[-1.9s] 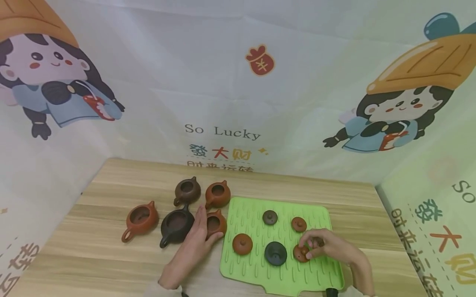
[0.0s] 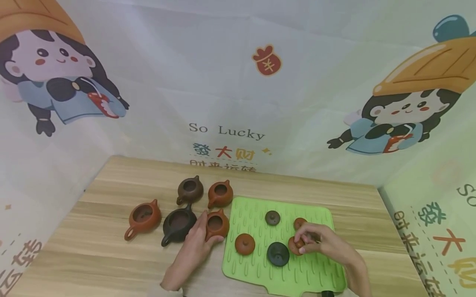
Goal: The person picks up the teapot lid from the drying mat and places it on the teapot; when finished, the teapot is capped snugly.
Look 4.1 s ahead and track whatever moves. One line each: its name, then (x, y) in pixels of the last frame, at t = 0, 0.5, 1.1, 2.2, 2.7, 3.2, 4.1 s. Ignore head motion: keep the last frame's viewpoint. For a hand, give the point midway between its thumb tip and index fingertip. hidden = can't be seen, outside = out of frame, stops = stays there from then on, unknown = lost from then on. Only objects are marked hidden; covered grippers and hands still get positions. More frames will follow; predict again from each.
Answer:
red clay teapot lid: (297, 246) (293, 244) (280, 239) (250, 231) (235, 225) (221, 222) (216, 222)
right hand: (287, 239) (283, 238) (271, 233) (242, 227) (228, 221) (215, 219) (210, 217)

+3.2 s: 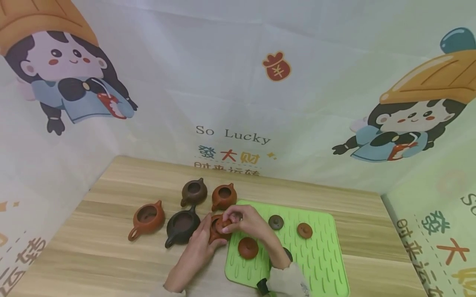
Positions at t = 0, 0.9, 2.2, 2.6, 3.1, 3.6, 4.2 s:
black teapot lid: (286, 256) (286, 256) (282, 259) (280, 259) (281, 259) (278, 255) (266, 243)
left hand: (215, 219) (215, 219) (182, 214) (181, 217) stops
right hand: (219, 221) (214, 220) (272, 248) (273, 250) (272, 250) (271, 247) (260, 235)

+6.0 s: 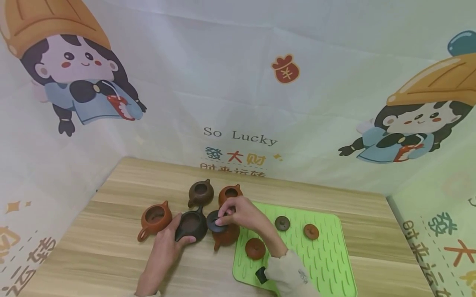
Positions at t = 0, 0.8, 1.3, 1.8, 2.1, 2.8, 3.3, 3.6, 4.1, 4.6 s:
black teapot lid: (217, 221) (192, 222) stops
left hand: (188, 219) (188, 220) (188, 220) (188, 220) (188, 220) (187, 220) (187, 220) (182, 212) (151, 209) (152, 212)
right hand: (214, 216) (191, 215) (185, 216) (188, 217) (188, 216) (188, 217) (228, 221) (245, 236) (248, 242) (248, 242)

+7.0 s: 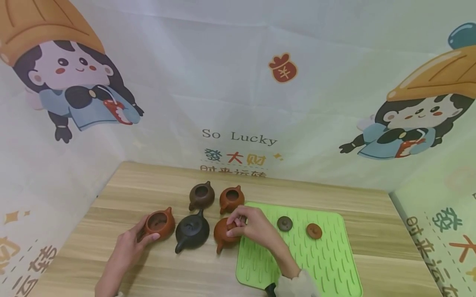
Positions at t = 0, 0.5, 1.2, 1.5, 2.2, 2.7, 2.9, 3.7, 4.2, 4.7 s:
large red clay teapot lid: (231, 233) (217, 231) (198, 226) (193, 224) (170, 219) (165, 218) (161, 218) (156, 222) stops
right hand: (223, 224) (211, 224) (194, 219) (188, 217) (167, 212) (161, 210) (160, 210) (156, 214) (155, 215) (174, 209)

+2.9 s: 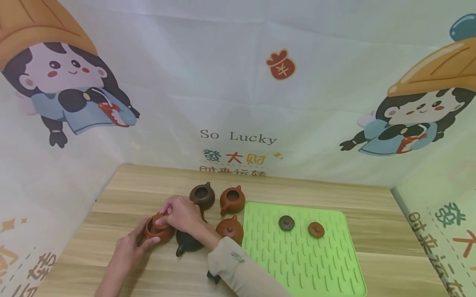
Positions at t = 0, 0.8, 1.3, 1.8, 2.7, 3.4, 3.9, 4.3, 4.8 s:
small red clay teapot lid: (316, 230) (316, 230) (316, 230) (316, 230) (315, 230) (314, 230) (318, 226) (315, 225) (298, 224)
left hand: (156, 221) (155, 221) (155, 221) (156, 221) (215, 186) (224, 192) stops
right hand: (160, 212) (156, 217) (155, 218) (173, 212) (301, 220) (303, 225) (307, 221) (305, 221) (289, 220)

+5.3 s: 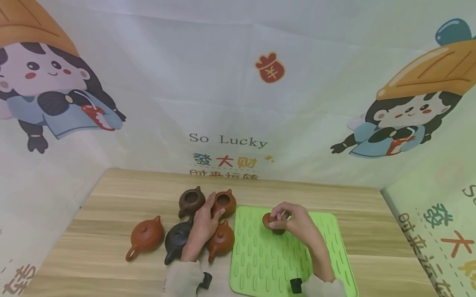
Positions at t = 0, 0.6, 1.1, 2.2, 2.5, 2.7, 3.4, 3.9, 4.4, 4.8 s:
small red clay teapot lid: (270, 220) (253, 215) (242, 208) (226, 199) stops
left hand: (215, 196) (215, 196) (216, 196) (216, 196) (216, 196) (216, 196) (217, 196) (216, 196) (190, 185) (184, 193)
right hand: (262, 216) (247, 211) (236, 205) (221, 195) (218, 195) (218, 195) (234, 196) (272, 219) (269, 220) (268, 222)

